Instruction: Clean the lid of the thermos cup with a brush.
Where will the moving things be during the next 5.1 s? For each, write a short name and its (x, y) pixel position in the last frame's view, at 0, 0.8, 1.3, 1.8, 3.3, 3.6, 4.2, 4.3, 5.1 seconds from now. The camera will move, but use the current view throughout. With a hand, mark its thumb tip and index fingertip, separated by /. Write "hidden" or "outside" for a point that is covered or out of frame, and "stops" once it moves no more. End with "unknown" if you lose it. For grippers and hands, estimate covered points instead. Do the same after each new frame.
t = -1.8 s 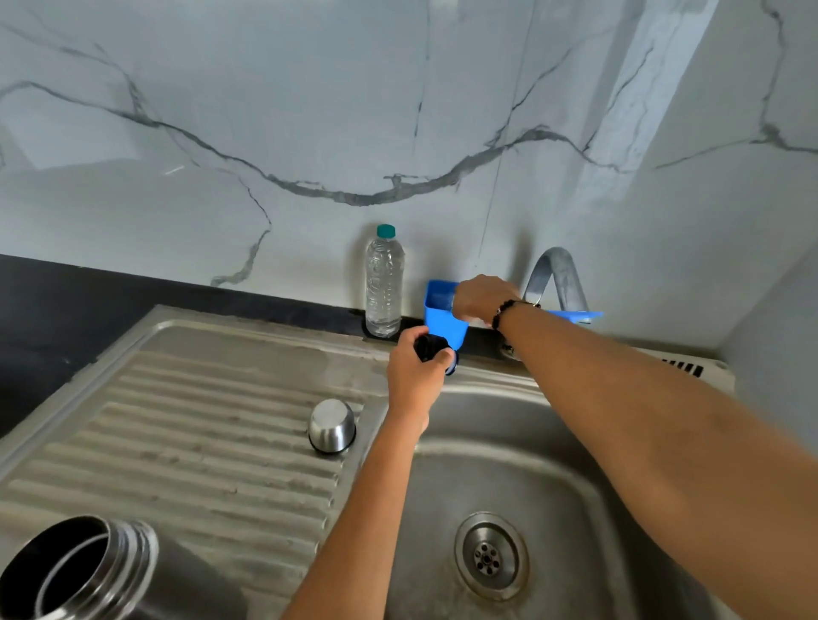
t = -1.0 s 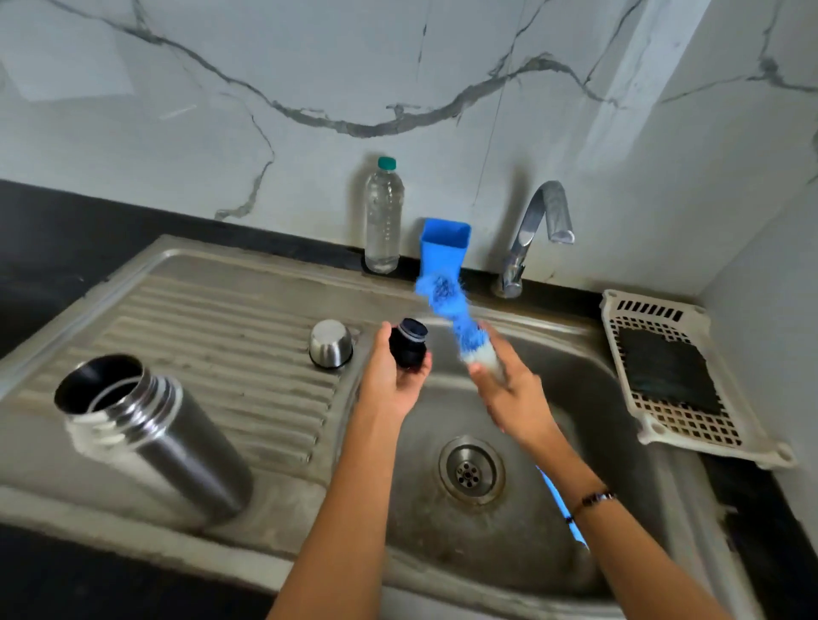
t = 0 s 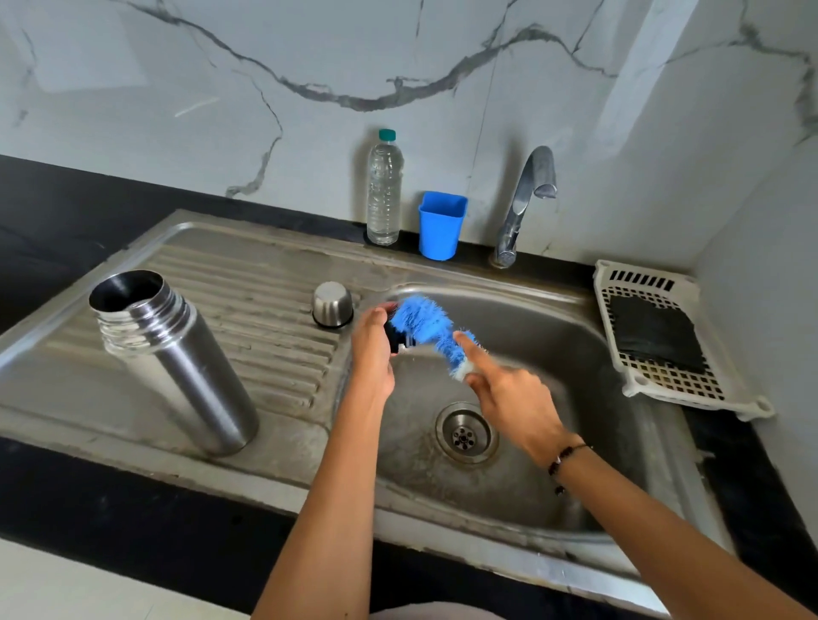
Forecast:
blue bottle brush: (451, 349) (438, 350) (461, 339) (440, 346) (445, 330) (437, 330) (447, 331) (444, 341) (437, 340)
black thermos stopper lid: (397, 334) (385, 343) (385, 328) (390, 321) (392, 308) (394, 310) (395, 308) (389, 310) (386, 312)
left hand: (382, 313)/(397, 307) (373, 310)/(381, 314) (379, 303)/(383, 308) (356, 311)/(399, 313) (379, 307)/(400, 306) (381, 313)/(402, 306) (368, 294)/(401, 297) (383, 298)/(401, 301) (368, 298)/(402, 299)
right hand: (469, 370)/(461, 324) (458, 370)/(449, 322) (472, 361)/(470, 316) (448, 368)/(449, 326) (453, 357)/(457, 306) (448, 358)/(450, 308) (456, 358)/(458, 309) (454, 363)/(455, 316) (446, 366)/(454, 317)

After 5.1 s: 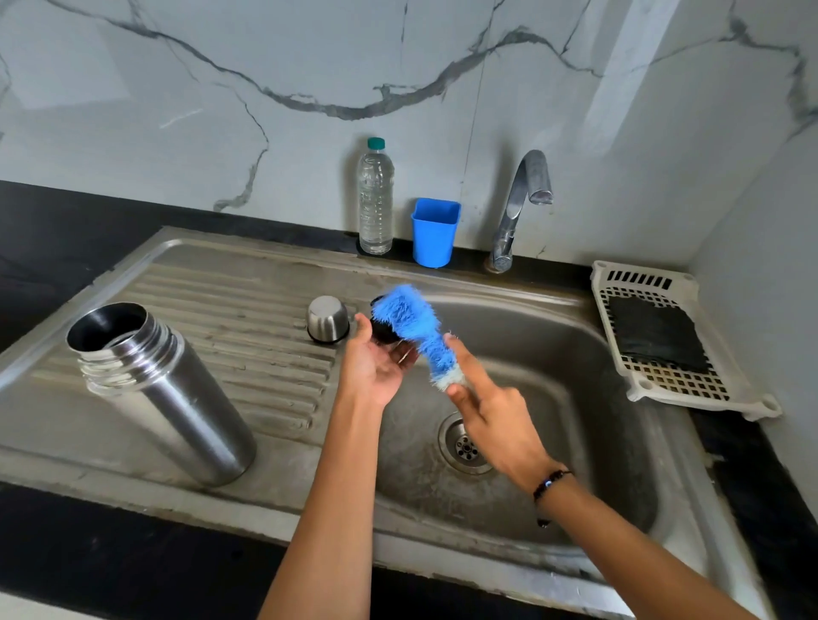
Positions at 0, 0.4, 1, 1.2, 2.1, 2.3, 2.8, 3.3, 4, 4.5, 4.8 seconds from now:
blue bottle brush: (437, 355) (454, 349) (471, 346) (465, 347) (460, 343) (463, 354) (435, 333) (447, 343) (448, 329) (466, 335) (469, 335)
black thermos stopper lid: (383, 326) (389, 323) (403, 324) (407, 332) (397, 321) (393, 319) (394, 328) (389, 324) (396, 326) stops
left hand: (364, 313)/(398, 312) (374, 301)/(403, 316) (385, 321)/(401, 308) (393, 312)/(409, 314) (389, 313)/(403, 314) (379, 311)/(397, 316) (384, 313)/(398, 312) (380, 324)/(393, 312) (384, 324)/(390, 306) (393, 328)/(386, 295) (389, 327)/(387, 290)
right hand: (448, 381)/(453, 330) (465, 374)/(470, 323) (481, 371)/(495, 320) (473, 372)/(482, 322) (471, 368)/(480, 316) (475, 378)/(486, 330) (451, 356)/(455, 303) (459, 367)/(459, 321) (461, 348)/(460, 299) (476, 356)/(474, 307) (482, 354)/(479, 309)

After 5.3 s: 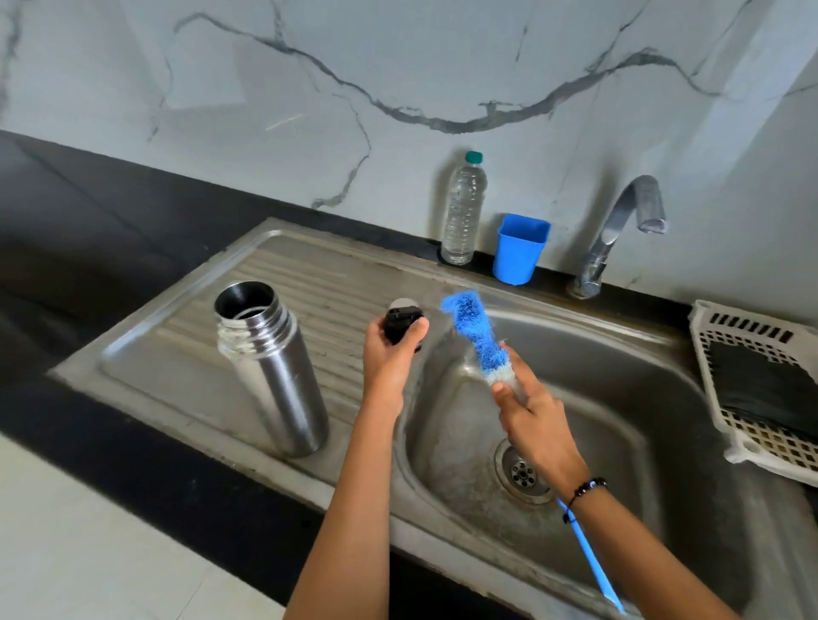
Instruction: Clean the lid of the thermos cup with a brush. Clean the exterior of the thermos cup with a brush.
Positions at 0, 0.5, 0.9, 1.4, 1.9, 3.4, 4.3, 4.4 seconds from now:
blue bottle brush: (491, 354) (455, 363) (445, 368) (425, 358) (447, 377) (534, 219) (552, 302) (549, 342)
black thermos stopper lid: (403, 325) (364, 353) (361, 356) stops
stainless steel thermos body: (279, 378) (279, 378) (279, 378) (279, 378) (278, 380) (493, 270) (492, 335) (487, 354)
left hand: (425, 317)/(401, 317) (381, 360)/(345, 341) (378, 359)/(329, 335) (325, 338)/(233, 323) (324, 394)/(224, 360) (512, 264)/(486, 260) (483, 305)/(492, 321) (478, 319)/(495, 336)
right hand: (496, 378)/(501, 336) (462, 383)/(463, 340) (454, 386)/(456, 344) (433, 383)/(436, 336) (456, 403)/(461, 354) (547, 216)/(551, 218) (556, 326)/(562, 284) (555, 366)/(562, 318)

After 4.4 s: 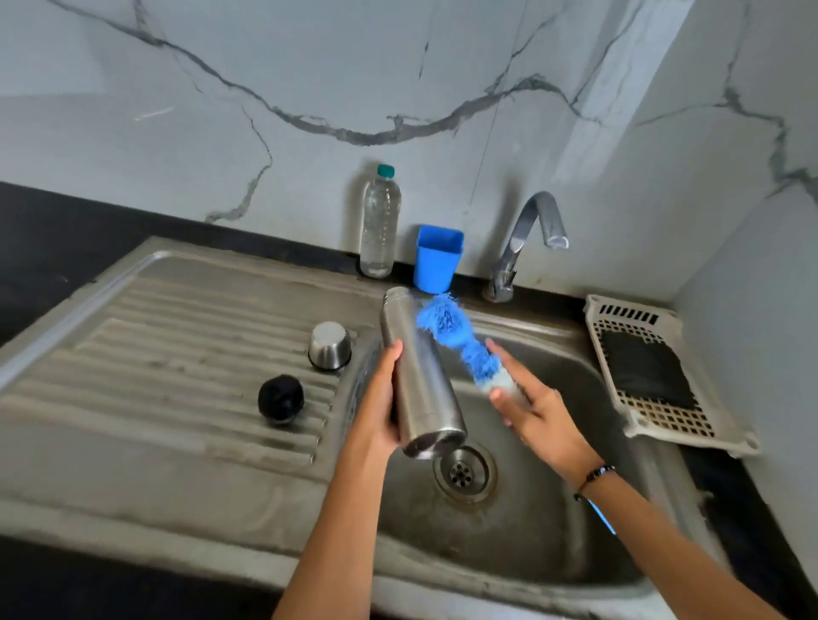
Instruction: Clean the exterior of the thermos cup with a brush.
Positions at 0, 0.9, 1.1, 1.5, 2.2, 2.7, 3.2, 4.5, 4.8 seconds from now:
blue bottle brush: (481, 362) (475, 379) (487, 342) (482, 370) (494, 346) (495, 351) (487, 348) (486, 398) (480, 350)
stainless steel thermos body: (421, 375) (422, 396) (426, 384) (429, 407) (437, 394) (440, 405) (443, 404) (426, 397) (449, 388)
left hand: (408, 341)/(426, 355) (406, 357)/(452, 377) (403, 343)/(456, 368) (419, 368)/(454, 391) (426, 358)/(462, 377) (438, 368)/(468, 392) (443, 365)/(472, 387) (408, 352)/(443, 367) (447, 352)/(473, 369)
right hand: (488, 385)/(490, 336) (481, 403)/(479, 359) (495, 362)/(495, 319) (491, 388)/(491, 348) (504, 369)/(507, 324) (508, 372)/(515, 325) (501, 369)/(501, 324) (500, 421)/(490, 374) (491, 371)/(497, 325)

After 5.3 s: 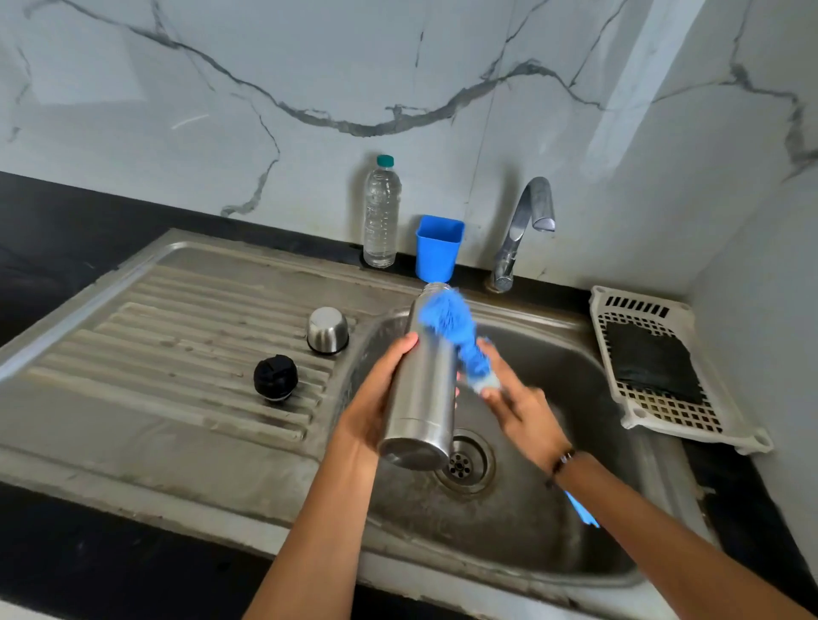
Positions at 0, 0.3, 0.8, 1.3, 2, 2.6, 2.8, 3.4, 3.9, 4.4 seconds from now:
blue bottle brush: (474, 360) (464, 367) (469, 413) (482, 376) (470, 415) (472, 375) (481, 353) (492, 407) (474, 398) (485, 390)
stainless steel thermos body: (423, 381) (408, 370) (391, 361) (408, 369) (412, 364) (425, 370) (414, 360) (409, 355) (394, 371) (393, 361)
left hand: (423, 339)/(454, 364) (389, 331)/(433, 343) (387, 330)/(419, 349) (407, 335)/(430, 348) (404, 342)/(429, 355) (419, 344)/(441, 353) (410, 326)/(441, 343) (397, 330)/(423, 341) (385, 340)/(413, 349) (380, 332)/(412, 341)
right hand: (478, 387)/(477, 340) (472, 391)/(467, 341) (485, 436)/(467, 386) (492, 396)/(484, 348) (483, 439)/(467, 391) (481, 400)/(472, 354) (489, 374)/(487, 324) (507, 439)/(500, 382) (487, 423)/(472, 371) (492, 412)/(484, 360)

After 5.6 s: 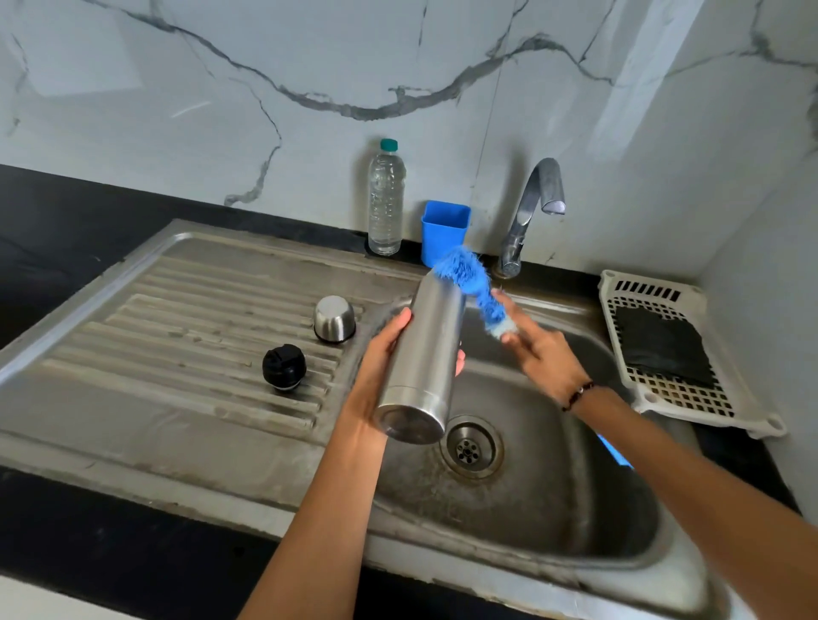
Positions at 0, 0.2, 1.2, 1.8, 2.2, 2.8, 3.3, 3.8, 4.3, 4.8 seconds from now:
blue bottle brush: (492, 309) (479, 343) (476, 321) (467, 308) (485, 331) (470, 322) (471, 347) (469, 380) (464, 402) (483, 346)
left hand: (415, 311)/(450, 332) (392, 316)/(430, 327) (407, 314)/(444, 332) (405, 320)/(454, 337) (425, 326)/(458, 343) (424, 329)/(455, 354) (403, 321)/(438, 338) (428, 320)/(452, 342) (402, 319)/(421, 336) (407, 303)/(439, 321)
right hand: (499, 329)/(494, 286) (489, 363)/(482, 315) (486, 343)/(486, 294) (474, 331)/(471, 284) (490, 350)/(490, 303) (478, 339)/(477, 296) (476, 368)/(470, 321) (477, 407)/(469, 355) (477, 428)/(464, 375) (492, 373)/(490, 315)

